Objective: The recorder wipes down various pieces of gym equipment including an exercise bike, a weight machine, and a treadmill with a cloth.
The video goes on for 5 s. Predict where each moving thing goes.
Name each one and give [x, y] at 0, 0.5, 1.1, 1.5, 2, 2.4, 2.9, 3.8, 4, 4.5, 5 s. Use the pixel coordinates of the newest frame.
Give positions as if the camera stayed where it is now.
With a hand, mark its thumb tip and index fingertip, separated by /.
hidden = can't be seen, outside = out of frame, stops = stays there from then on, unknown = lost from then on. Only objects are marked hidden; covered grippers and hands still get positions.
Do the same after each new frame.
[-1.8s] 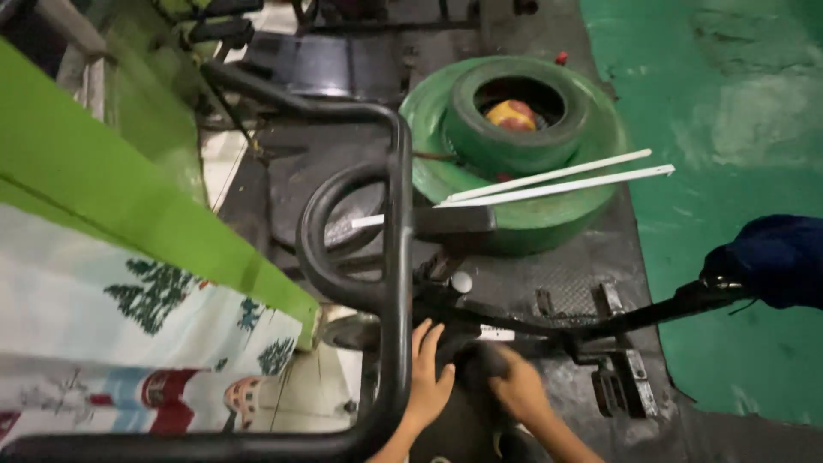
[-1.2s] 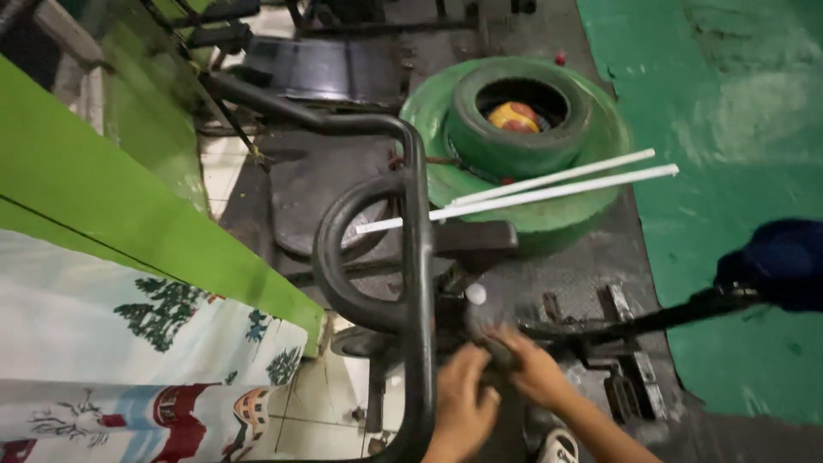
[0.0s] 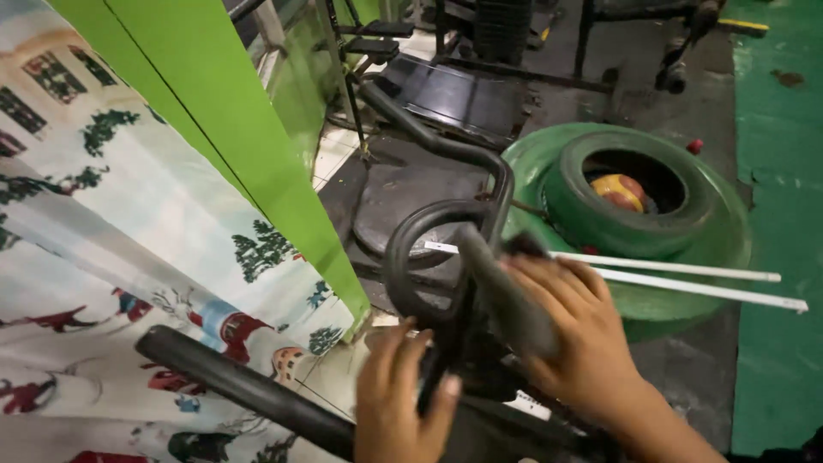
dark gray cleaning cloth: [508, 296] [520, 281] [587, 273] [426, 424] [200, 386] [253, 389] [508, 396] [556, 261] [479, 251] [467, 284] [514, 242]
left hand: [450, 382]/[423, 333] [500, 343]/[456, 309] [497, 370]/[452, 320] outside/[415, 438] outside/[148, 424] outside/[185, 443] outside [499, 366]/[475, 310] [463, 345]/[412, 288] [476, 373]/[430, 318] [437, 345]/[414, 313]
right hand: [520, 348]/[525, 280] [499, 297]/[485, 242] [587, 297]/[573, 256] [453, 456]/[426, 394] [182, 418]/[163, 340] [256, 433]/[260, 350] outside/[509, 395] [552, 237]/[567, 238] [476, 284]/[467, 245] [428, 284]/[456, 262] [521, 231]/[516, 229]

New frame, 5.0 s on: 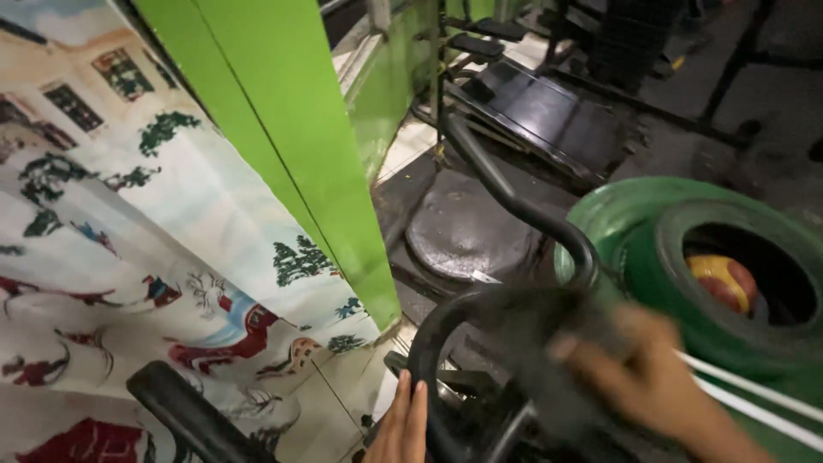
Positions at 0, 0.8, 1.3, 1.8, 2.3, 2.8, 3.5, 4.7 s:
dark gray cleaning cloth: [559, 360] [413, 400] [583, 270] [540, 206] [512, 198] [522, 208] [508, 186] [488, 161]
left hand: [434, 430]/[421, 384] [397, 417]/[363, 367] [569, 263]/[542, 222] [536, 215]/[495, 182] [550, 213]/[496, 175] [550, 208]/[502, 164] [554, 211]/[501, 164] [569, 218]/[518, 172]
right hand: [573, 354]/[568, 342] outside/[455, 462] [574, 301]/[566, 265] [518, 229]/[506, 207] [522, 230]/[501, 188] [545, 240]/[516, 186] [519, 220]/[495, 170] [499, 202]/[482, 160]

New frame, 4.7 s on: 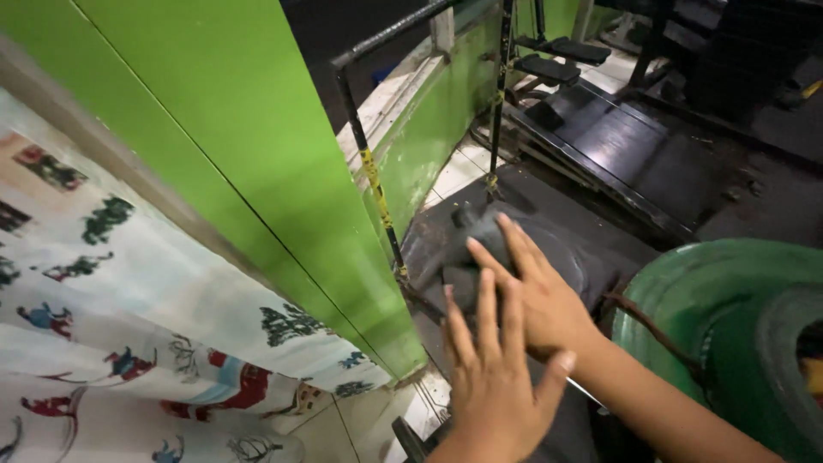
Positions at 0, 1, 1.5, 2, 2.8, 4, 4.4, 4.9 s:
dark gray cleaning cloth: [482, 255] outside outside outside outside outside outside outside
left hand: [572, 358]/[510, 284] outside outside outside outside outside outside outside
right hand: [493, 307]/[471, 255] outside outside outside outside outside outside outside

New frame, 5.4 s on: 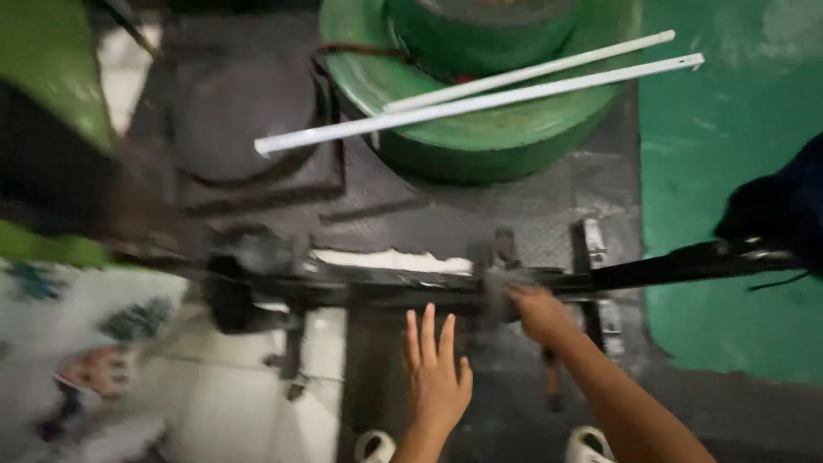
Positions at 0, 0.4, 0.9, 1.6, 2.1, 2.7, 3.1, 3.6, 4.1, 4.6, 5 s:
dark gray cleaning cloth: [505, 293] [532, 276] [342, 271] [292, 293] [256, 310] outside [701, 310] outside outside outside outside
left hand: [463, 356]/[450, 315] [515, 340]/[492, 292] [336, 350]/[283, 309] [244, 404]/[200, 361] [260, 392]/[229, 353] [692, 429]/[685, 367] [812, 428]/outside outside outside outside outside
right hand: [524, 319]/[507, 282] [534, 302]/[528, 271] [348, 305]/[339, 259] [263, 387]/[248, 359] [270, 377]/[246, 357] outside [705, 349]/[713, 309] outside outside outside outside

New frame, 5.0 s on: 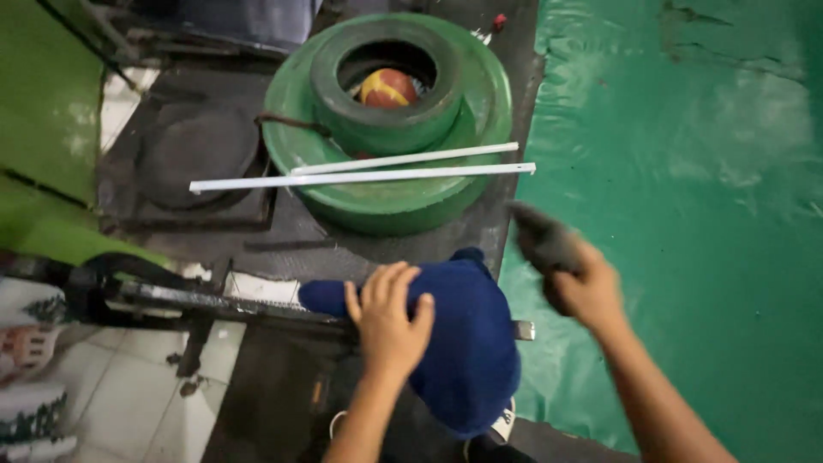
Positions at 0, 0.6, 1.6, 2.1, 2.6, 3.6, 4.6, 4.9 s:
dark gray cleaning cloth: [545, 247] [536, 310] [529, 316] [541, 301] [537, 315] [505, 335] [456, 322] [456, 371]
left hand: [427, 297]/[414, 270] [469, 302]/[458, 277] [554, 424]/[544, 388] [543, 343]/[502, 323] [546, 351]/[518, 342] [526, 384]/[463, 349] [500, 421]/[464, 363] [494, 410]/[484, 404]
right hand: [559, 274]/[552, 252] [544, 340]/[517, 316] [550, 346]/[521, 324] [576, 297]/[533, 293] [570, 314]/[531, 316] [562, 346]/[520, 361] [494, 355]/[453, 337] [497, 370]/[471, 338]

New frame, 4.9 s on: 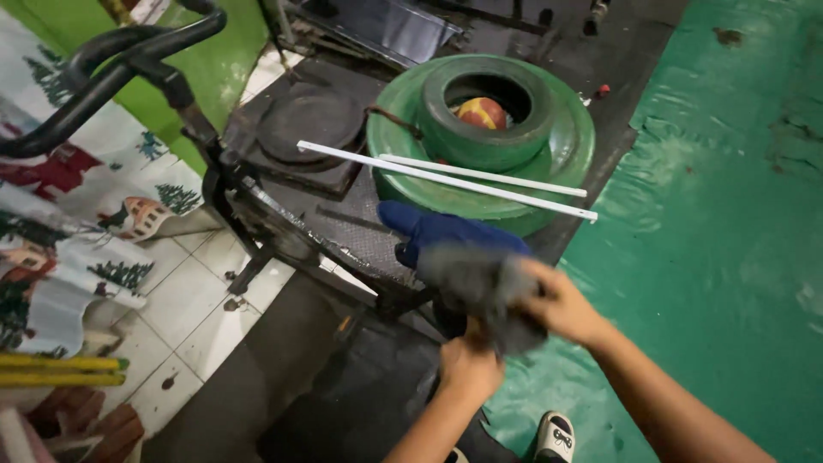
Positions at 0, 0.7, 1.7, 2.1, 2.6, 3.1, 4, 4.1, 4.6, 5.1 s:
dark gray cleaning cloth: [482, 293] [478, 233] [419, 206] [482, 252] [504, 227] [629, 247] [777, 139] [768, 115] [799, 27] outside
left hand: [499, 355]/[492, 349] [500, 333]/[483, 286] [444, 210]/[428, 204] [444, 208]/[430, 204] [464, 220]/[443, 208] [602, 234]/[590, 228] [783, 124]/[765, 121] [762, 106]/[745, 104] [776, 4]/[762, 4] outside
right hand: [517, 304]/[503, 270] [513, 261]/[476, 235] [434, 201]/[399, 193] [481, 239]/[476, 233] [533, 241]/[520, 222] [670, 212]/[623, 225] [789, 133]/[764, 152] [787, 105]/[767, 126] outside/[822, 32] outside

